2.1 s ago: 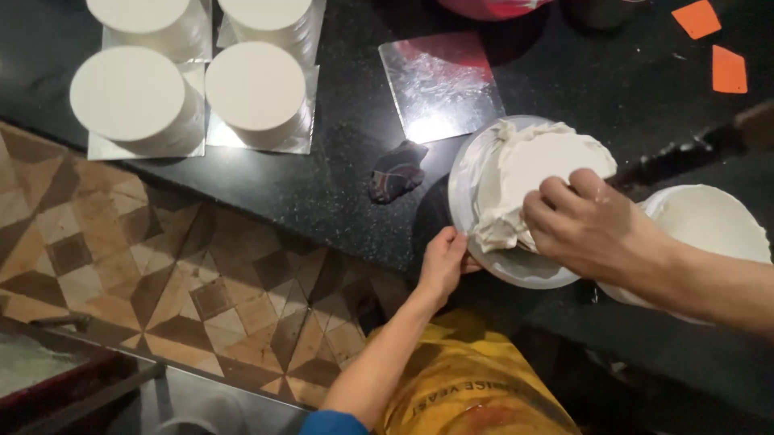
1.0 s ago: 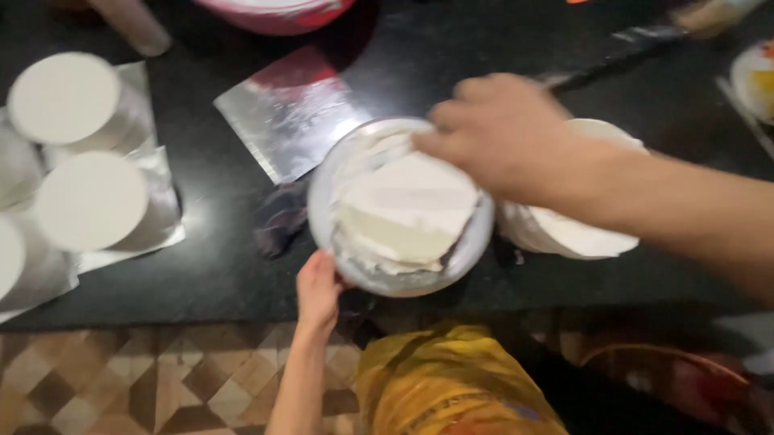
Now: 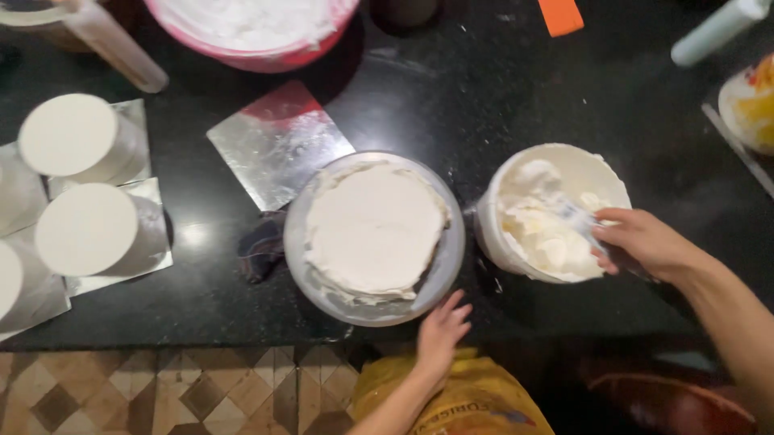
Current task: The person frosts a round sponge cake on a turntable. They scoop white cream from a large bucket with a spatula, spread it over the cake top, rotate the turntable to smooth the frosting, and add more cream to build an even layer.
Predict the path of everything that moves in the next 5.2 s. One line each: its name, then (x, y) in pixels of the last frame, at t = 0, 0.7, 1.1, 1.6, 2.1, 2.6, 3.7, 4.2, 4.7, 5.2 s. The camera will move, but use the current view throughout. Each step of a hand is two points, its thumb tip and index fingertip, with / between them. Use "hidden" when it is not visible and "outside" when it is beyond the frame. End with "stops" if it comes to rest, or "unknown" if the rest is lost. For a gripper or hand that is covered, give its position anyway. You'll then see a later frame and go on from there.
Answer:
metal icing spatula with dark handle: (617, 242) (432, 284) (396, 268) (418, 300) (416, 310) (392, 286) (402, 308) (410, 313) (380, 294) (398, 309)
round silver cake turntable: (374, 239) (427, 273) (427, 275) (428, 272) (423, 271) (422, 273) (419, 272) (408, 272) (409, 272) (418, 274)
large round white-frosted sponge cake: (374, 232) (430, 262) (431, 262) (431, 260) (430, 259) (430, 261) (424, 261) (412, 261) (416, 262) (423, 262)
left hand: (456, 310)/(447, 292) (373, 312)/(383, 317) (381, 321)/(389, 329) (381, 321)/(388, 327) (377, 319)/(381, 321) (386, 335)/(388, 332) (371, 328)/(379, 330) (361, 328)/(366, 325) (377, 340)/(380, 338) (368, 326)/(375, 331)
right hand: (594, 230)/(584, 229) (411, 331)/(405, 319) (404, 321)/(393, 311) (415, 339)/(415, 330) (408, 341)/(405, 327) (394, 334)/(383, 323) (398, 343)/(400, 329) (396, 350)/(384, 332) (382, 339)/(383, 325) (399, 344)/(393, 330)

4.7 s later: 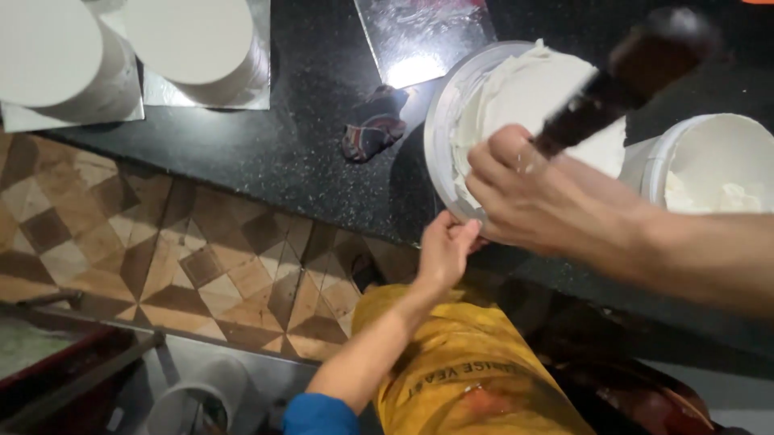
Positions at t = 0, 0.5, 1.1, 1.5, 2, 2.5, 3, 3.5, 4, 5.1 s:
metal icing spatula with dark handle: (547, 145) (557, 167) (559, 172) (543, 168) (537, 173) (549, 178) (652, 197) (659, 209) (645, 264) (553, 265)
round silver cake turntable: (520, 143) (526, 148) (530, 143) (520, 137) (520, 137) (526, 144) (453, 128) (450, 92) (443, 108) (465, 118)
large round white-frosted sponge cake: (548, 126) (551, 129) (554, 129) (548, 124) (549, 125) (550, 133) (466, 113) (453, 78) (439, 100) (462, 116)
left hand: (471, 216)/(470, 215) (457, 201)/(460, 209) (440, 179)/(436, 182) (426, 177)/(438, 172) (460, 199)/(458, 190) (436, 183)/(445, 180) (349, 148)/(369, 143) (371, 161)/(391, 153) (362, 94)/(367, 91) (433, 223)/(435, 225)
right hand: (533, 201)/(547, 181) (547, 209)/(548, 191) (549, 219)/(560, 193) (546, 217)/(556, 189) (535, 220)/(544, 190) (540, 223)/(545, 186) (660, 211)/(657, 199) (652, 236)/(660, 205) (641, 256)/(631, 255) (563, 263)/(557, 264)

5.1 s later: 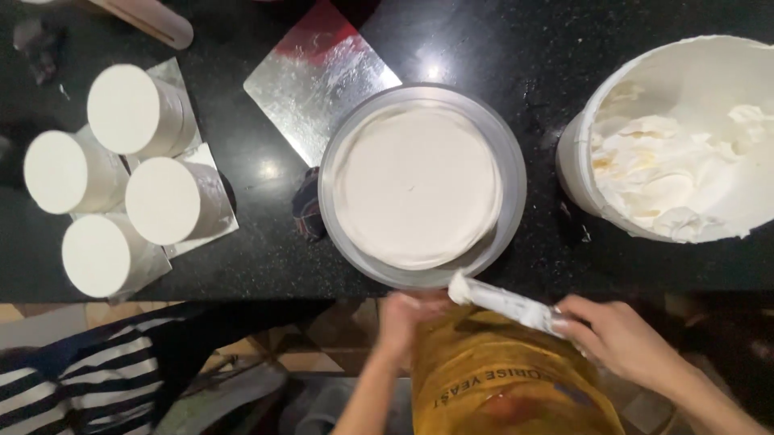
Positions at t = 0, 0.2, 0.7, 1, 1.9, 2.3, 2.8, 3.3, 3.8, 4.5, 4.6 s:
metal icing spatula with dark handle: (554, 321) (684, 273) (613, 327) (565, 262) (662, 284) (602, 365) (512, 329) (509, 330) (507, 328) (650, 301) (624, 344)
round silver cake turntable: (422, 187) (420, 191) (420, 196) (432, 219) (449, 211) (437, 210) (434, 223) (457, 224) (468, 225) (437, 200) (429, 194)
large round white-frosted sponge cake: (418, 186) (415, 186) (410, 199) (426, 222) (444, 214) (425, 216) (428, 229) (460, 234) (476, 236) (426, 197) (418, 192)
left hand: (411, 298)/(415, 298) (321, 208)/(338, 208) (417, 303)/(428, 291) (556, 374)/(572, 326) (372, 224)/(367, 204) (426, 294)/(438, 296) (481, 379)/(511, 346) (476, 377)/(508, 346) (472, 377)/(507, 345) (342, 165)/(356, 177) (344, 206)/(363, 206)
right hand: (562, 320)/(563, 317) (671, 315)/(667, 299) (614, 353)/(617, 322) (573, 279)/(578, 248) (654, 315)/(654, 290) (596, 396)/(611, 367) (518, 370)/(515, 315) (511, 371)/(509, 320) (508, 371)/(509, 317) (628, 329)/(659, 307) (607, 362)/(626, 340)

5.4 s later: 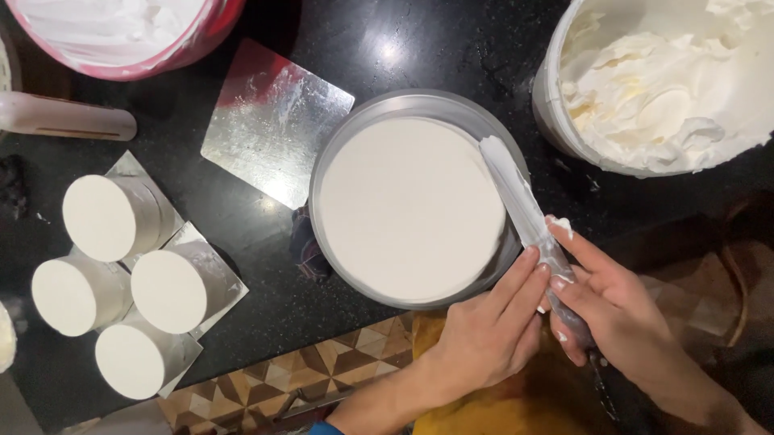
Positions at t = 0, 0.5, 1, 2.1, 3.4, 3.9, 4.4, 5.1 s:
metal icing spatula with dark handle: (551, 263) (551, 264) (633, 219) (501, 248) (581, 245) (302, 236) (256, 259) (277, 252)
round silver cake turntable: (418, 199) (418, 194) (405, 193) (497, 157) (310, 202) (380, 182) (365, 160) (363, 161)
large round white-frosted sponge cake: (411, 209) (409, 205) (389, 200) (467, 165) (294, 196) (377, 155) (375, 143) (371, 140)
left hand: (535, 318)/(543, 268) (529, 319)/(539, 260) (317, 258)/(308, 233) (515, 352)/(506, 349) (319, 292)/(327, 273) (373, 259)/(390, 259) (349, 231)/(363, 235) (345, 234)/(351, 228)
right hand: (558, 284)/(549, 230) (558, 283)/(548, 230) (629, 225)/(622, 206) (500, 247)/(475, 252) (583, 241)/(575, 257) (330, 263)/(310, 240) (283, 292)/(268, 272) (306, 279)/(289, 265)

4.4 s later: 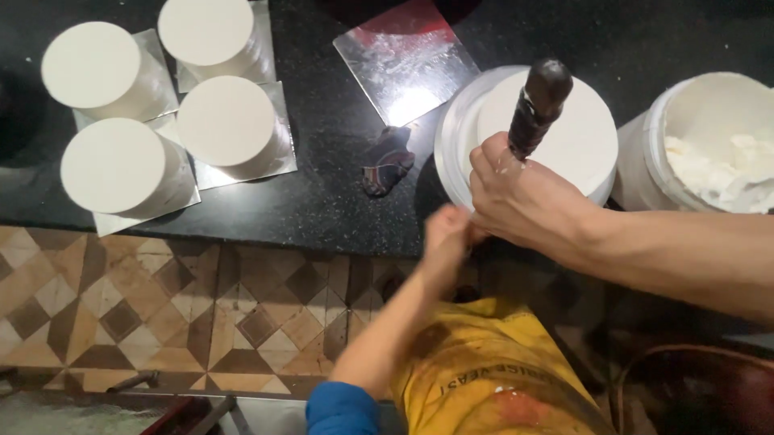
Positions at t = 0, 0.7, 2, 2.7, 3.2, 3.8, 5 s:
metal icing spatula with dark handle: (518, 155) (519, 163) (539, 148) (551, 177) (678, 193) (605, 225) (611, 192)
round silver cake turntable: (522, 147) (514, 150) (519, 142) (505, 168) (448, 146) (529, 112) (535, 136)
large round white-frosted sponge cake: (544, 137) (534, 135) (537, 126) (513, 155) (441, 130) (518, 107) (532, 136)
left hand: (465, 205)/(472, 214) (460, 204)/(460, 204) (448, 197)/(448, 194) (395, 166)/(406, 167) (371, 95)/(376, 110) (620, 253)/(628, 217) (627, 248)/(646, 206)
right hand: (515, 196)/(526, 169) (529, 196)/(531, 175) (538, 188)/(543, 170) (542, 212)/(552, 190) (673, 218)/(682, 203) (616, 237)/(603, 223) (611, 200)/(612, 184)

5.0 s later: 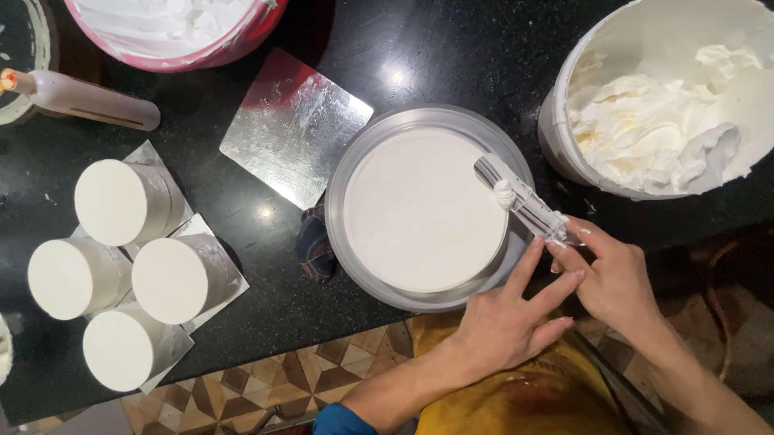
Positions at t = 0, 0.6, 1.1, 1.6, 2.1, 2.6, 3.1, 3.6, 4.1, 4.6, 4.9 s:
metal icing spatula with dark handle: (556, 232) (594, 263) (530, 297) (523, 290) (512, 295) (676, 185) (563, 282) (543, 265) (539, 266) (537, 267) (571, 264)
round silver cake turntable: (429, 209) (383, 231) (420, 218) (439, 212) (464, 197) (430, 197) (419, 193) (431, 198) (425, 196) stops
large round white-frosted sponge cake: (426, 210) (370, 230) (407, 221) (434, 220) (473, 208) (423, 197) (404, 193) (423, 205) (417, 207) stops
left hand: (562, 326)/(572, 275) (302, 251)/(319, 244) (508, 356)/(529, 313) (503, 355)/(527, 305) (493, 360)/(516, 309) (327, 210)/(343, 211) (515, 352)/(529, 326) (519, 307)/(535, 260) (508, 308)/(525, 255) (508, 307)/(525, 256) (504, 325)/(518, 280)
right hand: (554, 246)/(559, 218) (587, 293)/(599, 265) (537, 337)/(531, 296) (528, 327)/(522, 286) (522, 334)/(519, 295) (654, 232)/(677, 213) (570, 300)/(564, 266) (548, 283)/(539, 238) (542, 278)/(536, 238) (543, 280)/(535, 238) (577, 269)/(571, 242)

